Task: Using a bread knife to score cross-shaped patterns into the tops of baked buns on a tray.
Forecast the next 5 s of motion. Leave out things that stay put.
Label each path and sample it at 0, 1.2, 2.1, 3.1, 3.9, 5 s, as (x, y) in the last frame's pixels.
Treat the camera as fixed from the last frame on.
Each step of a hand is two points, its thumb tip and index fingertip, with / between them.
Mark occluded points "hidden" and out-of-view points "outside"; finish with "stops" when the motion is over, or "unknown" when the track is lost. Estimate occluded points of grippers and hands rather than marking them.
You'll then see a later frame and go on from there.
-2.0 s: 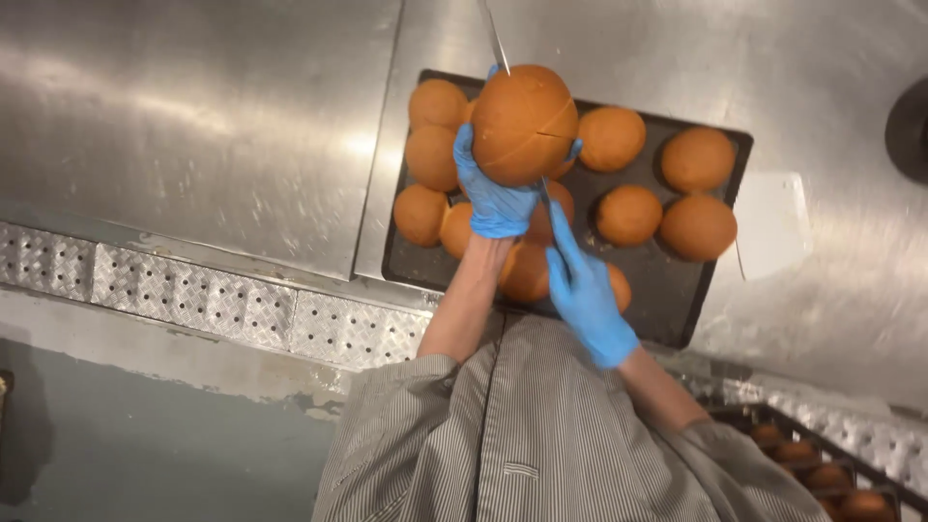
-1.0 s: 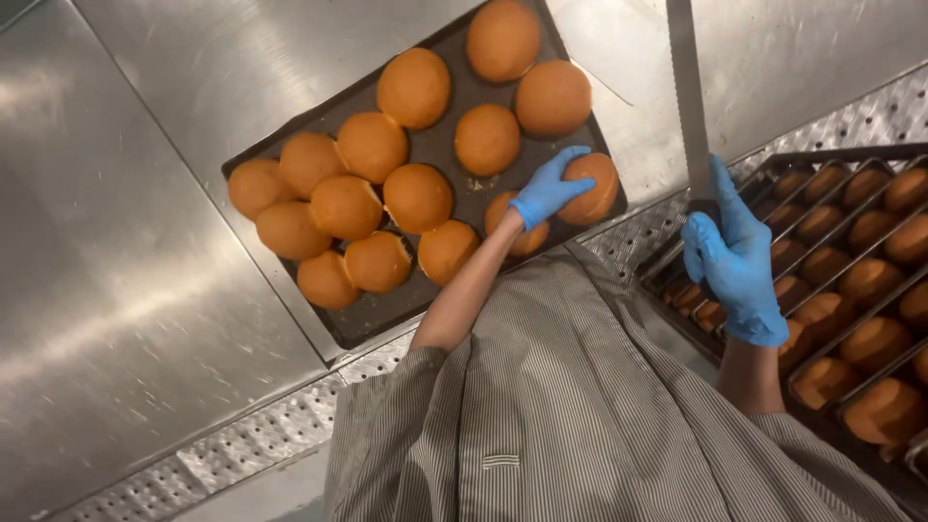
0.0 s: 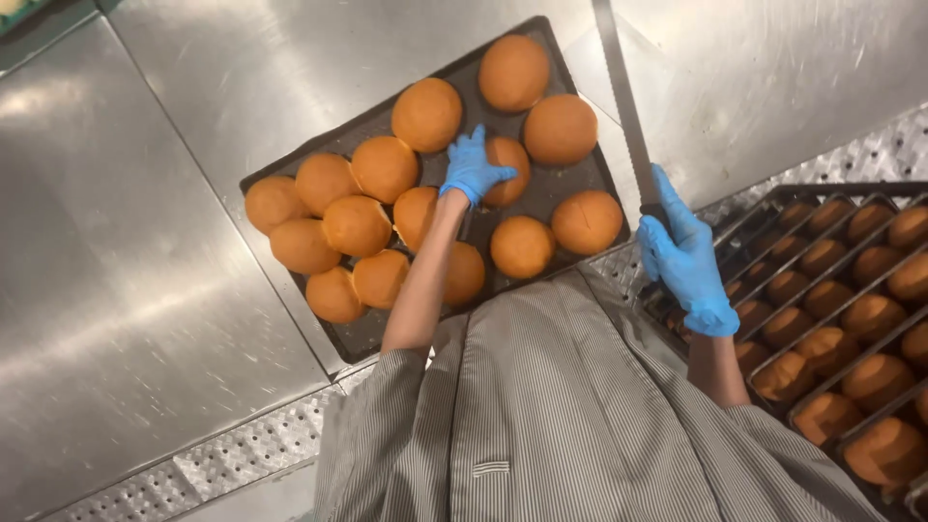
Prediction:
serrated bread knife: (626, 104) (431, 154) (409, 171) (375, 181) (382, 199) (368, 193)
round golden bun: (502, 171) (430, 174) (403, 178) (371, 190) (361, 193) (324, 193)
left hand: (514, 171)/(485, 129) (368, 162)/(404, 133) (351, 181)/(376, 125) (290, 200)/(335, 155) (318, 209)/(335, 157) (289, 216)/(281, 164)
right hand: (650, 221)/(659, 169) (505, 257)/(488, 226) (492, 264)/(471, 226) (471, 269)/(446, 235) (470, 280)/(446, 247) (450, 273)/(428, 226)

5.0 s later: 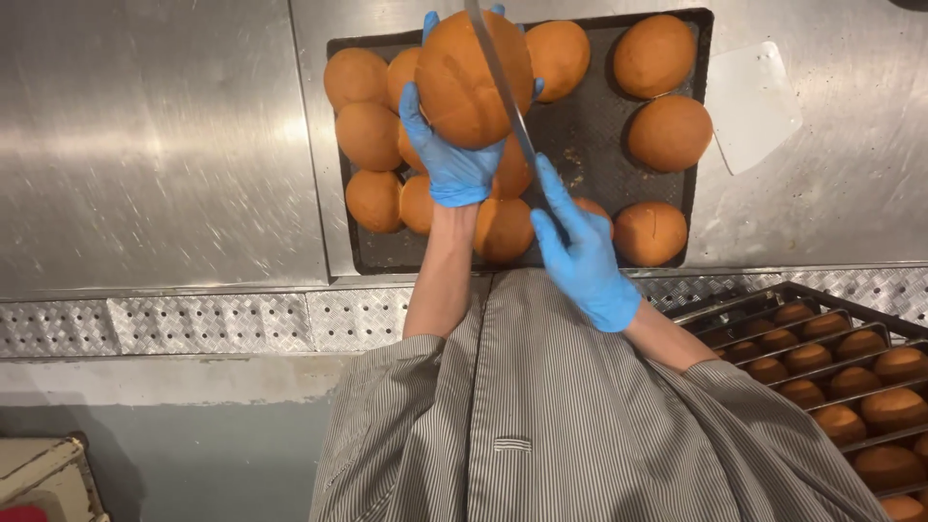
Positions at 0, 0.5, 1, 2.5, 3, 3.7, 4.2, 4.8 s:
serrated bread knife: (508, 101) (499, 92) (492, 99) (831, 172) (807, 156) (745, 19) outside (609, 45)
round golden bun: (474, 78) (473, 78) (469, 81) (616, 160) stops
round golden bun: (557, 59) (557, 59) (557, 59) (557, 59) (578, 92) (637, 18) (590, 36) (600, 68)
left hand: (417, 89)/(431, 32) (419, 94)/(437, 36) (416, 96)/(451, 56) (582, 109)/(576, 82) (569, 107)/(558, 66) (574, 17)/(594, 15) (555, 27)/(555, 10) (533, 41)/(585, 23)
right hand: (543, 218)/(552, 161) (530, 217)/(535, 162) (531, 226)/(533, 172) (763, 296)/(805, 255) (747, 263)/(792, 221) (702, 109)/(732, 53) (619, 60)/(639, 0) (610, 192)/(626, 140)

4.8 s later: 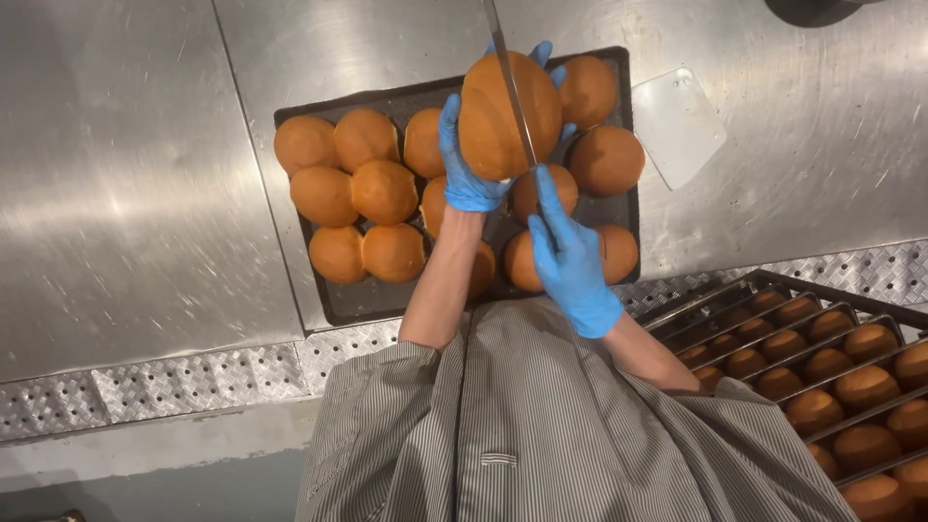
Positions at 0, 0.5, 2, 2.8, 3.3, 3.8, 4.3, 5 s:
serrated bread knife: (513, 94) (516, 134) (480, 109) (470, 105) (537, 197) (465, 122) (466, 135) (468, 142)
round golden bun: (509, 115) (504, 131) (467, 122) (468, 118) (385, 98) (439, 114) stops
left hand: (448, 95)/(495, 72) (454, 131)/(485, 105) (405, 116)/(440, 62) (399, 115)/(447, 76) (336, 104)/(357, 82) (388, 138)/(408, 78) (375, 136)/(397, 82) (382, 130)/(415, 81)
right hand: (539, 224)/(542, 178) (531, 248)/(537, 197) (513, 241)/(516, 183) (510, 240)/(507, 188) (597, 300)/(587, 264) (506, 250)/(507, 194) (509, 268)/(507, 210) (504, 271)/(499, 212)

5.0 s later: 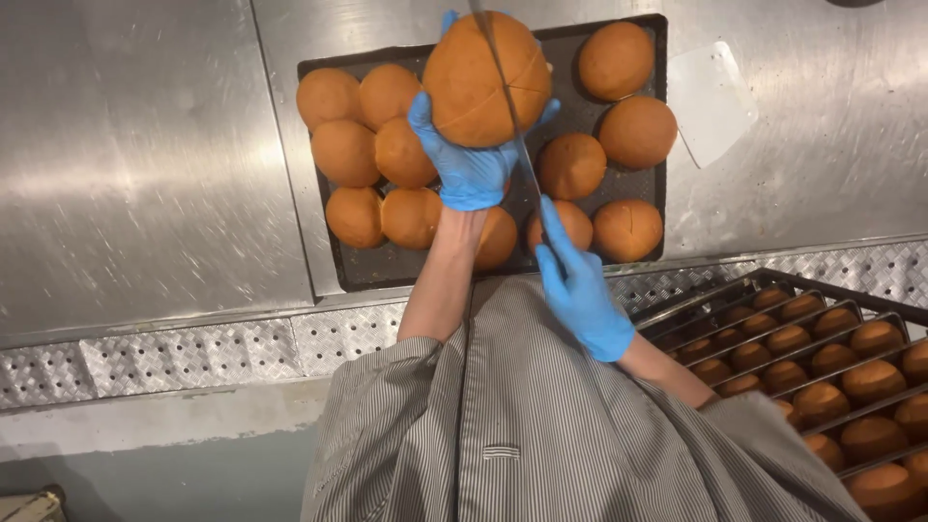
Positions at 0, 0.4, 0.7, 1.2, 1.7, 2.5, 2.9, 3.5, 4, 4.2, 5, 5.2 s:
serrated bread knife: (512, 109) (518, 155) (538, 144) (667, 141) (629, 117) (520, 84) (518, 83) (536, 183) (510, 88) (493, 73) (473, 71) (500, 159)
round golden bun: (486, 80) (482, 76) (490, 51) (550, 82) stops
round golden bun: (470, 107) (470, 107) (470, 107) (470, 107) (489, 110) (513, 81) (512, 72) (405, 55) (480, 78) (483, 83) (470, 76) (411, 56)
left hand: (427, 93)/(461, 45) (417, 87)/(454, 44) (432, 50)/(469, 13) (510, 94)/(491, 71) (485, 119)/(478, 103) (456, 88)/(500, 58) (455, 89)/(498, 59) (356, 59)/(394, 15) (418, 81)/(448, 36) (424, 83)/(455, 32) (415, 80)/(450, 50) (361, 64)/(388, 27)
right hand: (538, 241)/(539, 181) (529, 224)/(528, 167) (568, 238)/(567, 182) (695, 271)/(706, 222) (659, 246)/(662, 194) (545, 208)/(548, 155) (548, 206)/(550, 154) (595, 267)/(587, 227) (541, 211)/(548, 150) (526, 209)/(528, 149) (522, 207)/(518, 149) (561, 248)/(552, 199)

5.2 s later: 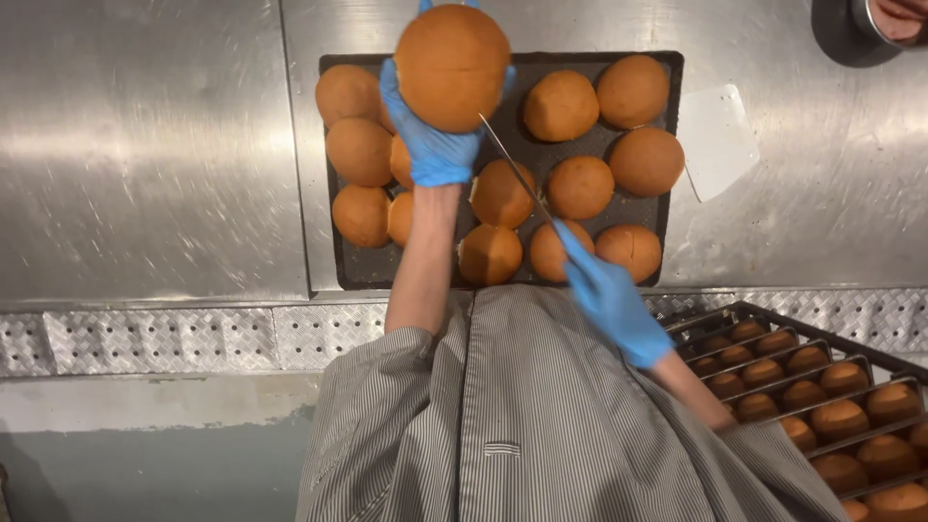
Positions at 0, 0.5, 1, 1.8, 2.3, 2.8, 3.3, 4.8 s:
serrated bread knife: (521, 175) (576, 98) (538, 92) (518, 90) (518, 167) (670, 161) (731, 151) (568, 128)
round golden bun: (452, 67) (515, 72) (572, 86) (559, 110) (529, 85) (514, 101) (519, 111) (519, 111)
round golden bun: (503, 193) (503, 193) (503, 193) (503, 193) (503, 193) (503, 193) (523, 196) (576, 134)
left hand: (396, 67)/(426, 35) (436, 78)/(450, 36) (464, 87)/(492, 40) (454, 99)/(494, 69) (428, 73)/(468, 40) (493, 101)/(459, 86) (529, 211)/(500, 162) (470, 117)/(526, 92)
right hand: (571, 268)/(568, 220) (583, 239)/(601, 177) (548, 232)/(563, 174) (533, 224)/(539, 166) (538, 239)/(540, 181) (653, 292)/(671, 241) (686, 267)/(715, 227) (574, 260)/(595, 208)

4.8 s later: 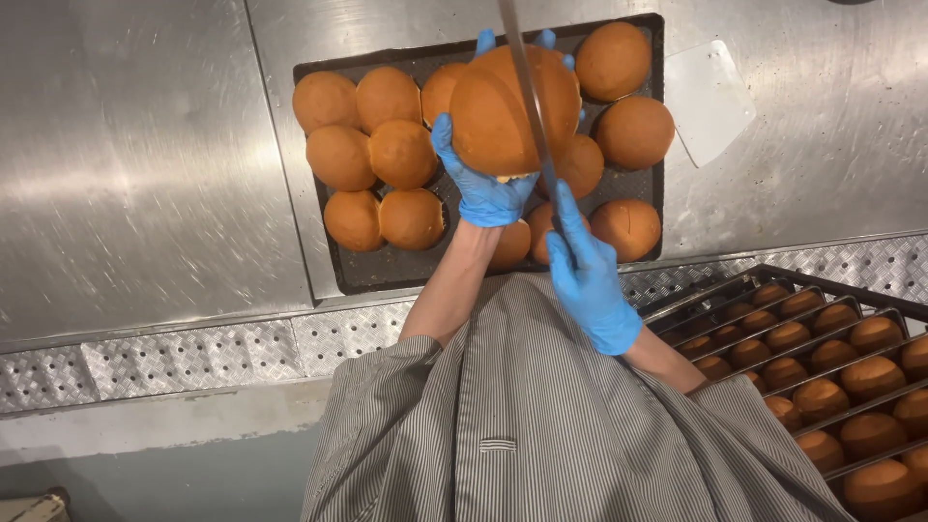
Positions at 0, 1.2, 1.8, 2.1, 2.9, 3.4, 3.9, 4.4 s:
serrated bread knife: (531, 104) (516, 178) (498, 82) (499, 115) (505, 159) (558, 77) (508, 87) (513, 96)
round golden bun: (515, 110) (361, 47) (455, 70) hidden (375, 41) (501, 46) (487, 33) (512, 64)
left hand: (431, 107)/(486, 73) (357, 74)/(394, 27) (424, 93)/(453, 38) (408, 80)/(445, 32) (360, 68)/(385, 30) (441, 70)/(454, 33) (423, 76)/(462, 40) (436, 97)/(477, 56)
right hand: (554, 237)/(566, 182) (581, 283)/(572, 232) (529, 215)/(535, 153) (534, 241)/(536, 188) (575, 270)/(565, 220) (571, 217)/(589, 150) (539, 233)/(545, 172) (534, 230)/(538, 172)

